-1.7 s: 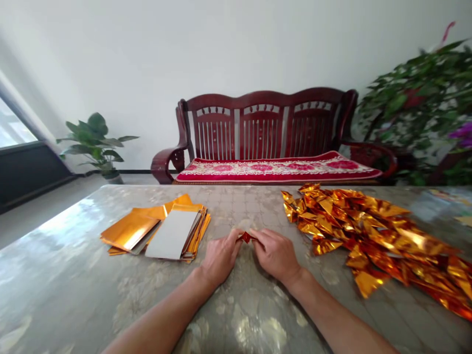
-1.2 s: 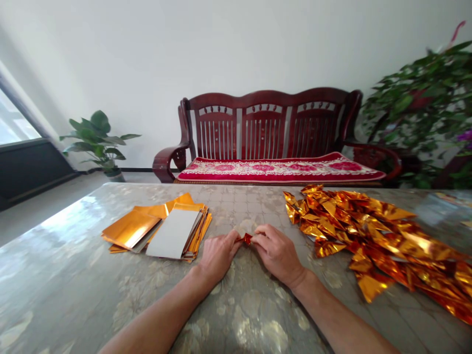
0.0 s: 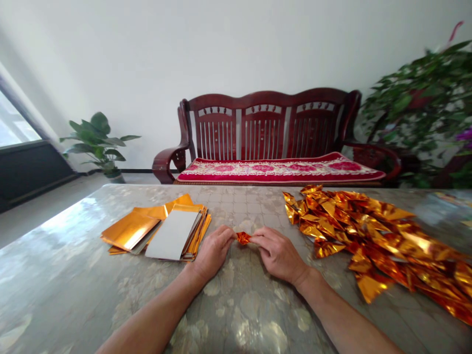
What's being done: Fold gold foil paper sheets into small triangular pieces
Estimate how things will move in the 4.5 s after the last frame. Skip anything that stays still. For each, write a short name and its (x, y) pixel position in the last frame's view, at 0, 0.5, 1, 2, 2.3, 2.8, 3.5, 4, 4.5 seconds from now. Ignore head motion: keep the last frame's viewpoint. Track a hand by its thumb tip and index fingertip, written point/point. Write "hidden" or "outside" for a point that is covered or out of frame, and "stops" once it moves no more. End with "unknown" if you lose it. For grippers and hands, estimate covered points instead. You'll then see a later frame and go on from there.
folded gold foil piece: (243, 239) (245, 240) (244, 235) (251, 230) (260, 218) (318, 204) hidden hidden hidden
left hand: (233, 238)/(237, 242) (231, 241)/(237, 242) (231, 239)/(236, 241) (223, 238)/(230, 224) (225, 237)/(231, 225) (227, 236)/(234, 230) (230, 238)/(236, 239) (229, 239)/(236, 242) (215, 222)/(219, 216)
right hand: (263, 245)/(248, 243) (261, 243)/(251, 246) (262, 241)/(250, 237) (266, 234)/(259, 235) (274, 226)/(268, 225) (324, 204)/(318, 200) (341, 209)/(336, 204) (285, 222)/(278, 223) (269, 237)/(264, 239)

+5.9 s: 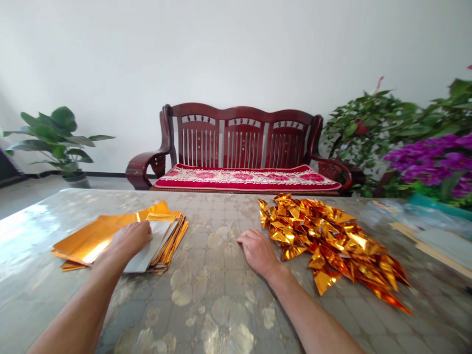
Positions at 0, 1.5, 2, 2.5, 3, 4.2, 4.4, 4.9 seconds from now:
gold foil sheet with white back: (150, 246) (146, 246) (168, 257) (167, 252) (206, 263) (214, 252) stops
left hand: (148, 234)/(149, 236) (151, 227)/(152, 234) (188, 236)/(188, 243) (206, 253)/(202, 232) (206, 246)/(218, 234) (208, 280)/(214, 258) (207, 279)/(215, 259) (205, 275)/(214, 259)
right hand: (244, 242)/(237, 243) (245, 241)/(238, 243) (244, 241)/(235, 240) (232, 253)/(223, 245) (231, 252)/(222, 244) (231, 265)/(232, 263) stops

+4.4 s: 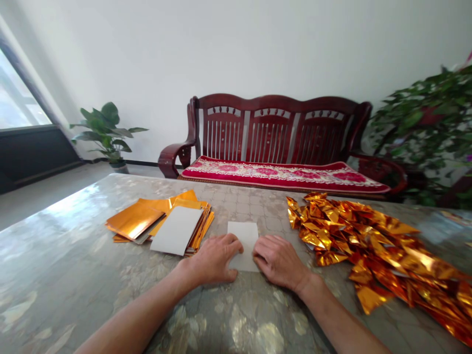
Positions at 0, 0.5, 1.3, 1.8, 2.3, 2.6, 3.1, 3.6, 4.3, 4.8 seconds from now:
gold foil sheet with white back: (243, 246) (242, 245) (245, 236) stops
left hand: (233, 271)/(242, 253) (232, 267)/(240, 252) (241, 246)/(239, 254) (238, 245)/(238, 250) (236, 240)/(231, 248) (237, 240)/(229, 247) (234, 242)/(229, 248) stops
right hand: (258, 256)/(260, 258) (260, 259)/(258, 257) (258, 249)/(257, 250) (259, 249)/(261, 254) (261, 245)/(265, 254) stops

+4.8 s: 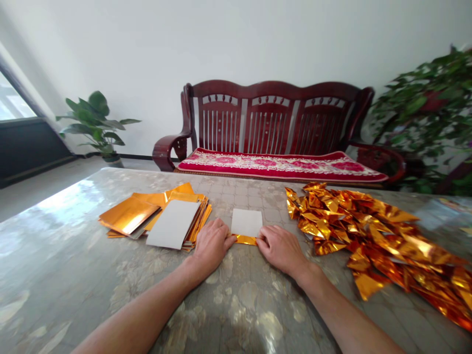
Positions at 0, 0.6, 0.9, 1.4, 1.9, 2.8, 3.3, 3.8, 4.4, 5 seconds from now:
gold foil sheet with white back: (246, 227) (245, 226) (246, 226) (244, 225) (243, 225) (242, 228) (240, 220) (246, 234) (246, 227) (246, 227)
left hand: (235, 236)/(226, 241) (232, 236)/(228, 234) (236, 238)/(246, 232) (240, 254)/(248, 243) (231, 253)/(237, 238) (233, 256)/(235, 257) (247, 245)/(252, 230) (240, 233)/(243, 236) (242, 242)/(240, 245) (237, 231)/(238, 233)
right hand: (261, 238)/(263, 242) (261, 236)/(266, 242) (260, 236)/(266, 241) (257, 238)/(253, 238) (259, 247)/(249, 242) (263, 235)/(265, 239) (264, 229)/(264, 220) (250, 240)/(253, 229) (253, 241)/(253, 241) (260, 232)/(257, 232)

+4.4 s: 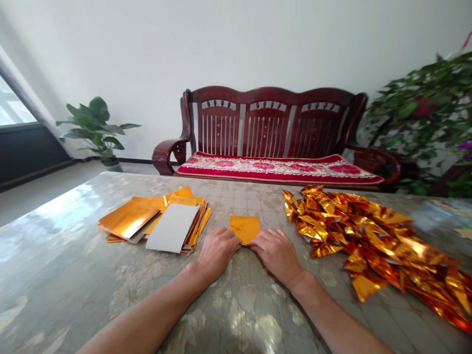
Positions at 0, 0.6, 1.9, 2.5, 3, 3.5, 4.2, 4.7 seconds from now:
left hand: (241, 245)/(239, 248) (236, 234)/(237, 236) (233, 235)/(234, 237) (233, 235)/(234, 237) (232, 235)/(232, 239) (232, 236)/(233, 238) (239, 257)/(245, 248) (230, 257)/(236, 244)
right hand: (252, 244)/(252, 244) (259, 235)/(256, 235) (258, 236)/(256, 239) (258, 237)/(256, 239) (257, 237)/(257, 240) (257, 238)/(257, 241) (254, 250)/(248, 248) (268, 255)/(261, 249)

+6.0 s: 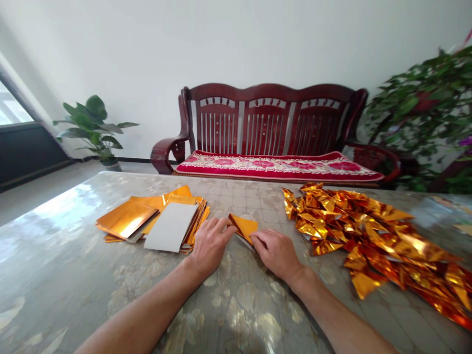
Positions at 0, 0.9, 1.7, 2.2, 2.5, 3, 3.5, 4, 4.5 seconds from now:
gold foil sheet with white back: (244, 229) (252, 236) (238, 224) (242, 230) stops
left hand: (231, 232)/(236, 230) (248, 256)/(257, 256) (234, 233)/(241, 227) (237, 244)/(239, 244) (233, 237)/(236, 235) (232, 232)/(231, 236) stops
right hand: (255, 237)/(252, 242) (258, 244)/(251, 244) (251, 239)/(247, 231) (256, 240)/(255, 244) (254, 240)/(254, 243) (255, 234)/(253, 237) stops

